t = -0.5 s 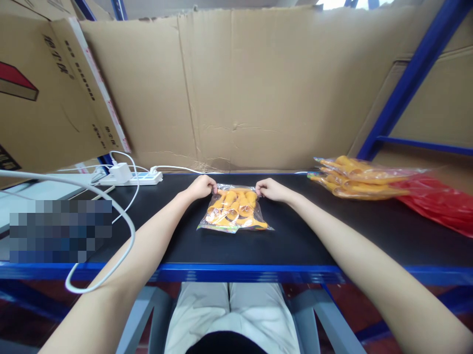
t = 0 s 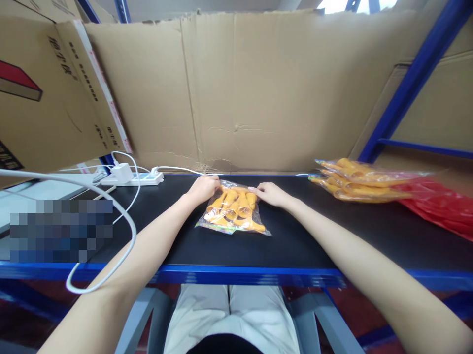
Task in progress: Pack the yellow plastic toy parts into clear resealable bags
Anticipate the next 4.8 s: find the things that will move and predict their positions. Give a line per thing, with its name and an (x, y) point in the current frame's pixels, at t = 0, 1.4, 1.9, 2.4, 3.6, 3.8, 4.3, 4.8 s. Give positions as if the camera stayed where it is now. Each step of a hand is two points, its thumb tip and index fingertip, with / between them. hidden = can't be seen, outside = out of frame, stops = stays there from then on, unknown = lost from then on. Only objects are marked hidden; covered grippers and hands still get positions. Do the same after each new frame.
clear resealable bag with colorful header: (234, 208) hidden hidden (364, 160) (359, 161) stops
bunch of small yellow toy parts: (233, 209) hidden hidden hidden (356, 160) stops
left hand: (214, 186)/(215, 192) (212, 184)/(220, 176) (215, 188)/(222, 177) (217, 191)/(223, 184) (131, 176)/(106, 175) (155, 168)/(139, 158) (200, 188)/(200, 183) (199, 190)/(198, 184)

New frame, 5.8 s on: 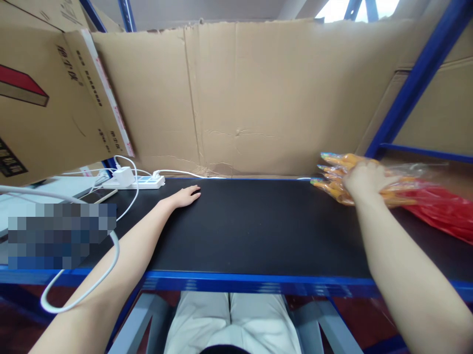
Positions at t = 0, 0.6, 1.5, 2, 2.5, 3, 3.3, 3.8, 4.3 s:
clear resealable bag with colorful header: (361, 165) (361, 162) (246, 189) (246, 192) (248, 188) (244, 182) (249, 166) (251, 158) (232, 160)
bunch of small yellow toy parts: (356, 163) (352, 158) (244, 189) (246, 192) (247, 190) (244, 183) (251, 174) (254, 176) (257, 188)
left hand: (200, 193)/(200, 188) (200, 194)/(200, 189) (202, 194)/(203, 184) (217, 194)/(226, 183) (221, 187)/(226, 188) (226, 179)/(225, 181) (233, 160)/(232, 167) (236, 154)/(240, 150) (213, 149)/(217, 150)
right hand: (349, 170)/(357, 166) (353, 164)/(359, 158) (260, 197)/(255, 190) (270, 196)/(258, 188) (261, 204)/(252, 182) (258, 175)/(255, 178) (263, 150)/(261, 148) (262, 127)/(262, 130) (236, 130)/(231, 129)

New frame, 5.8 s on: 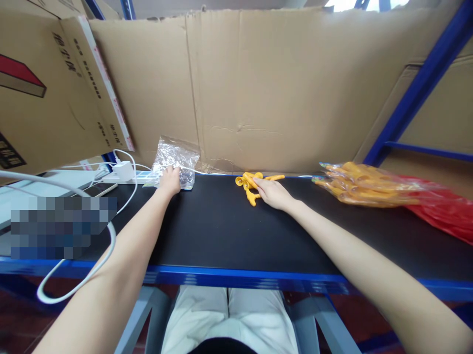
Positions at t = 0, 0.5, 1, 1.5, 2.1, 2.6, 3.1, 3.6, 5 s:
clear resealable bag with colorful header: (176, 164) (174, 165) (167, 164) (163, 165) (164, 168) (167, 175) stops
clear resealable bag with colorful header: (365, 176) (365, 176) (365, 176) (365, 176) (367, 178) (363, 172) (311, 155) (249, 179) (252, 182)
bunch of large yellow toy parts: (362, 175) (362, 175) (362, 175) (362, 175) (361, 177) (355, 166) (307, 152) (245, 177) (253, 180)
left hand: (181, 184)/(180, 169) (188, 180)/(184, 177) (194, 179)/(186, 177) (185, 183)/(184, 174) (185, 184)/(187, 171) (192, 180)/(195, 169) (190, 188)/(200, 182) (185, 188)/(195, 180) (224, 176)/(234, 170)
right hand: (258, 187)/(251, 181) (258, 187)/(252, 180) (257, 193)/(254, 177) (264, 186)/(261, 175) (342, 172)/(360, 158) (348, 172)/(356, 168) (316, 152)/(316, 142) (259, 183)/(247, 179) (274, 178)/(266, 172)

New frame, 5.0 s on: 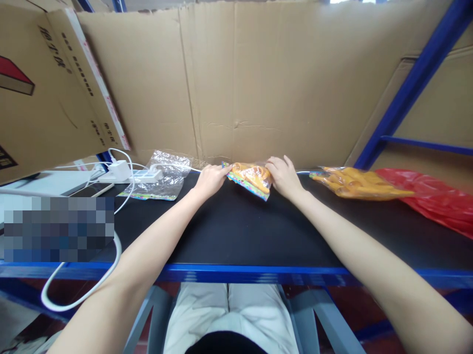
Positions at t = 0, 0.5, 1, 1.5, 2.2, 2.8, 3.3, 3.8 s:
clear resealable bag with colorful header: (251, 179) (248, 182) (249, 176) (265, 175) (272, 161) (262, 152) (245, 154) (232, 119)
bunch of large yellow toy parts: (251, 177) (249, 182) (249, 178) (267, 178) (274, 169) (269, 172) (267, 184) (260, 189)
left hand: (223, 174)/(232, 167) (225, 176)/(224, 180) (228, 169)/(226, 175) (244, 152)/(244, 156) (251, 144)/(249, 148) (239, 131)/(238, 131) (230, 152)/(228, 150) (194, 109)/(201, 116)
right hand: (272, 174)/(264, 169) (252, 197)/(248, 169) (264, 175)/(256, 163) (279, 155)/(274, 160) (280, 138)/(285, 144) (277, 117)/(277, 127) (255, 125)/(255, 131) (258, 90)/(250, 88)

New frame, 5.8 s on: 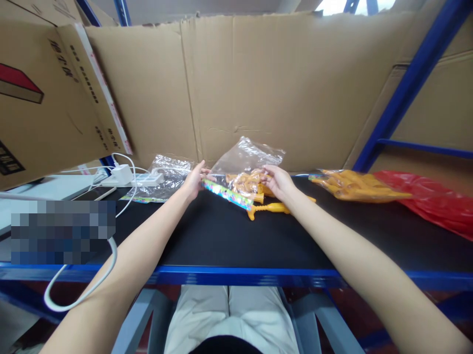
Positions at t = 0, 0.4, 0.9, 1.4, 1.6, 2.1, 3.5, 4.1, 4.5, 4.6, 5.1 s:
clear resealable bag with colorful header: (241, 174) (248, 163) (254, 166) (239, 191) (233, 194) (229, 188) (202, 153) (177, 166) (162, 174) (164, 172) (161, 169)
left hand: (205, 160)/(211, 171) (231, 182)/(229, 188) (220, 169)/(221, 175) (221, 172)/(222, 178) (219, 173)/(218, 178) (208, 171)/(209, 175) (187, 175)/(202, 166) unknown
right hand: (264, 168)/(267, 168) (270, 166)/(266, 166) (280, 162)/(275, 162) (260, 163)/(261, 172) (256, 167)/(255, 175) (250, 176)/(254, 180) (266, 164)/(265, 161) (261, 170)/(260, 168) (259, 172)/(258, 170) (258, 172)/(258, 170) (254, 179)/(252, 177)

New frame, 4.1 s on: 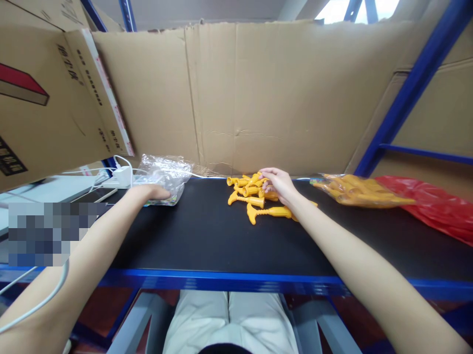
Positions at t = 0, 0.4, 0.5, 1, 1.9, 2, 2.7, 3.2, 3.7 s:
clear resealable bag with colorful header: (178, 168) (164, 176) stops
yellow hammer-shaped toy part: (269, 211) (269, 211) (269, 211) (269, 211) (262, 206) (262, 204) (269, 199) stops
yellow trumpet-shaped toy part: (302, 212) (302, 212) (302, 212) (302, 212) (302, 212) (302, 212) (304, 210) (291, 190) (292, 191)
right hand: (262, 174)/(262, 171) (260, 175)/(260, 173) (259, 175)/(259, 174) (256, 182)/(254, 181) (252, 204)/(261, 210) (254, 201)/(262, 207) (286, 195)/(293, 200) (285, 186)/(282, 186) (281, 179)/(283, 185)

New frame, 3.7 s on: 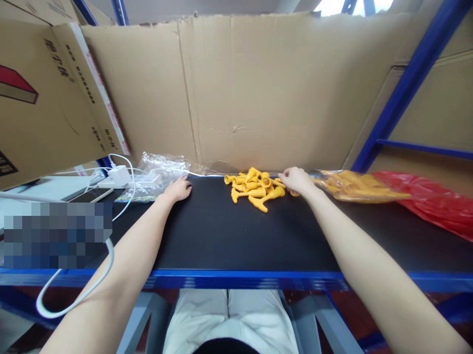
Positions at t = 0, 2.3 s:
yellow hammer-shaped toy part: (268, 197) (281, 199)
yellow trumpet-shaped toy part: (290, 188) (301, 187)
left hand: (191, 187)/(192, 186) (284, 199)/(288, 196)
right hand: (279, 176)/(281, 183) (336, 176)/(354, 167)

